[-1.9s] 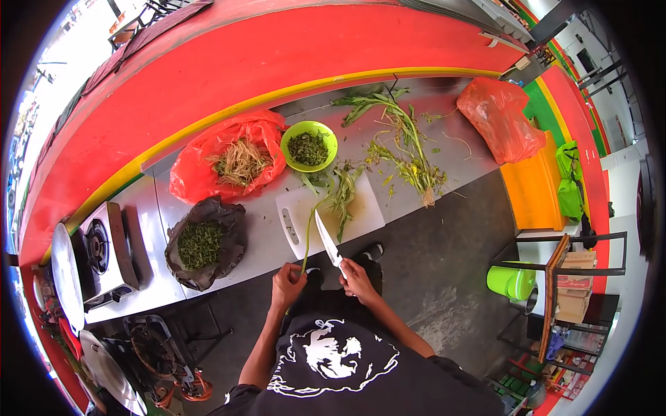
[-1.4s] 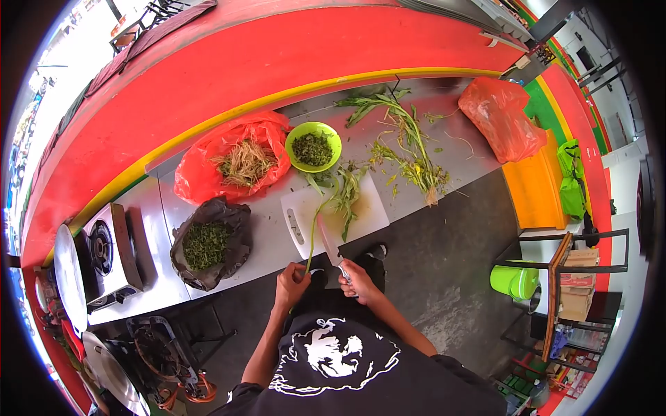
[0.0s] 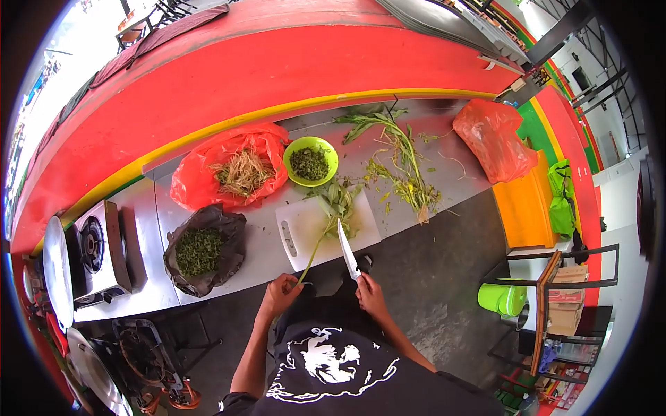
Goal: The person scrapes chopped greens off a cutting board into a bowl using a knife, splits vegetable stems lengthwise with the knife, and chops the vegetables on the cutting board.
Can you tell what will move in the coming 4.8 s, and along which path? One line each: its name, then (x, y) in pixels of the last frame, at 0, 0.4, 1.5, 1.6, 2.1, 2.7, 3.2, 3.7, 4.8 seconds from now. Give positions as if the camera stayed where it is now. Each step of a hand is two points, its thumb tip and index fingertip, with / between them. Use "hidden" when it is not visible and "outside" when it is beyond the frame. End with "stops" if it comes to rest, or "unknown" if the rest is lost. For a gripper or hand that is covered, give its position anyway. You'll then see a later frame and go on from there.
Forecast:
kitchen knife: (348, 253) (361, 239) (339, 262) (340, 262) (339, 258) (352, 259) (345, 258) (340, 259) (374, 259)
long green vegetable stem: (319, 241) (336, 243) (319, 252) (319, 252) (319, 253) (314, 259) (317, 258) (315, 262) (322, 231)
left hand: (301, 283)/(295, 280) (303, 275)/(306, 278) (291, 286)/(295, 290) (290, 285)/(295, 290) (292, 289)/(297, 295) (278, 293)/(283, 298) (281, 295)/(285, 300) (281, 299)/(284, 303) (326, 244)/(317, 236)
right hand: (359, 276)/(355, 271) (366, 270)/(361, 264) (352, 278)/(349, 284) (351, 279)/(348, 284) (349, 279)/(352, 272) (369, 275)/(370, 270) (367, 275)/(366, 269) (358, 272)/(357, 266) (378, 282)/(374, 276)

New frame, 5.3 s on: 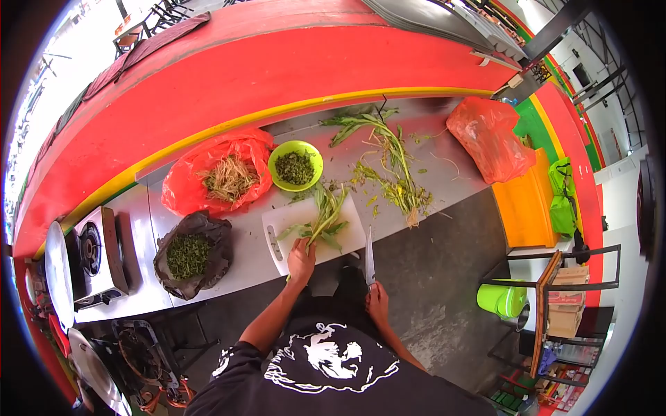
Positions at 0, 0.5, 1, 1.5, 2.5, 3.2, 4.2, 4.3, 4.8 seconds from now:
kitchen knife: (369, 258) (380, 219) (384, 211) (368, 221) (361, 226) (348, 185) (321, 196) (303, 215) (357, 219)
long green vegetable stem: (314, 234) (319, 234) (321, 210) (322, 213) (320, 228) (311, 210) (287, 207) (287, 205) (309, 220)
small pile of trimmed green leaves: (329, 215) (328, 214) (328, 202) (331, 203) (327, 212) stops
left hand: (313, 240)/(309, 237) (321, 243)/(317, 237) (320, 213)/(315, 211) (325, 217)/(319, 214) (324, 231)/(319, 226) (305, 231)/(303, 231) (291, 222)/(296, 226) (290, 222)/(294, 227) (321, 232)/(306, 224)
right hand: (373, 282)/(369, 279) (389, 244)/(385, 241) (394, 233)/(390, 230) (381, 242)/(377, 236) (360, 250)/(360, 245) (347, 208)/(349, 211) (330, 199)/(329, 192) (330, 213)/(327, 206) (358, 245)/(362, 233)

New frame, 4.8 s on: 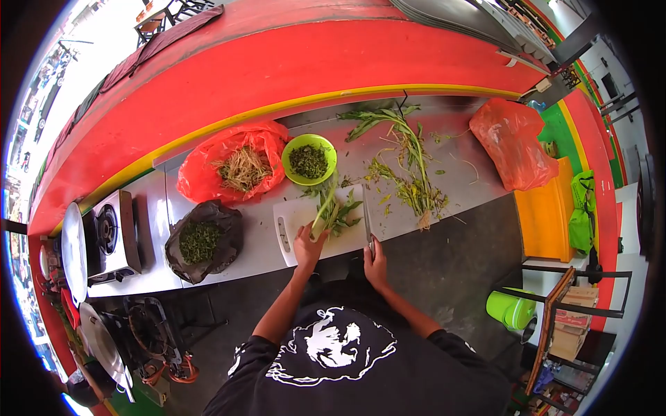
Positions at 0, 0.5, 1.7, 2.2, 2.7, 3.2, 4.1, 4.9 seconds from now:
kitchen knife: (366, 218) (359, 223) (340, 231) (359, 230) (389, 224) (398, 228) (373, 247) (338, 257)
long green vegetable stem: (317, 215) (331, 222) (314, 225) (333, 194) (357, 239) (372, 230) (355, 246) (332, 260)
small pile of trimmed green leaves: (335, 214) (334, 212) (291, 225) stops
left hand: (328, 228)/(315, 219) (329, 227)/(327, 223) (298, 245)/(294, 240) (331, 195)/(339, 199) (363, 246)/(369, 224) (371, 227)/(377, 228) (353, 244)/(358, 238) (330, 258)/(334, 253)
right hand: (365, 245)/(370, 233) (350, 251)/(358, 241) (337, 257)/(340, 252) (336, 259)/(335, 260) (362, 259)/(362, 266) (373, 280)/(379, 260) (356, 303)/(362, 280) (333, 305)/(344, 282)

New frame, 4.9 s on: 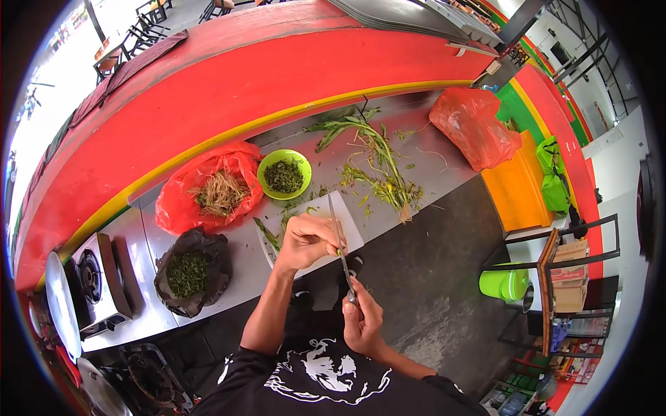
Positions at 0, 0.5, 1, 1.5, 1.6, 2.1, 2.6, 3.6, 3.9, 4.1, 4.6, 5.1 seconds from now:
kitchen knife: (341, 252) (344, 245) (359, 227) (358, 221) (358, 219) (356, 218) (351, 215) (346, 217) (348, 212) (345, 217) (346, 214) (330, 216)
long green vegetable stem: (339, 252) (344, 247) (350, 229) (349, 222) (349, 220) (348, 218) (344, 216) (341, 215) (343, 219) (339, 218) (337, 221) (325, 219)
left hand: (337, 249)/(339, 245) (342, 244)/(340, 242) (350, 230)/(351, 219) (345, 226)/(345, 213) (343, 222)/(344, 211) (346, 221)/(345, 211) (344, 222)/(340, 210) (342, 221)/(340, 208) (343, 227)/(342, 216) (340, 224)/(338, 213) (335, 228)/(333, 217) (322, 223)/(322, 215)
right hand: (347, 300)/(353, 275) (347, 295)/(353, 269) (357, 284)/(363, 259) (361, 276)/(367, 252) (361, 277)/(366, 252) (359, 277)/(364, 252) (356, 275)/(361, 250) (354, 278)/(360, 253) (355, 275)/(361, 248) (353, 276)/(359, 250) (355, 278)/(359, 252) (344, 280)/(348, 251)

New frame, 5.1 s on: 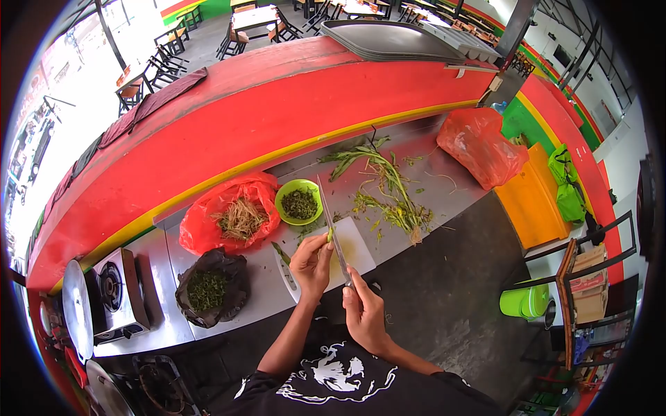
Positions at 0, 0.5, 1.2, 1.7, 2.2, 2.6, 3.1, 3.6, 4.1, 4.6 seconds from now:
kitchen knife: (333, 233) (326, 231) (329, 224) (334, 228) (328, 231) (323, 228) (326, 229) (327, 232) (325, 238) (319, 237)
long green vegetable stem: (330, 237) (324, 237) (329, 235) (331, 232) (325, 230) (321, 231) (324, 232) (325, 229) (322, 228) (318, 227)
left hand: (328, 241)/(328, 233) (322, 241)/(323, 234) (327, 243)/(327, 234) (328, 242)/(328, 232) (322, 238)/(323, 230) (318, 239)/(317, 232) (321, 241)/(319, 233) (325, 241)/(321, 227) (320, 238)/(317, 227) (317, 237)/(312, 226)
right hand: (345, 290)/(350, 264) (341, 285)/(344, 260) (340, 280)/(345, 256) (343, 286)/(348, 260) (339, 287)/(345, 262) (334, 284)/(339, 259) (337, 284)/(342, 259) (338, 287)/(342, 264) (337, 287)/(341, 264) (333, 285)/(336, 264)

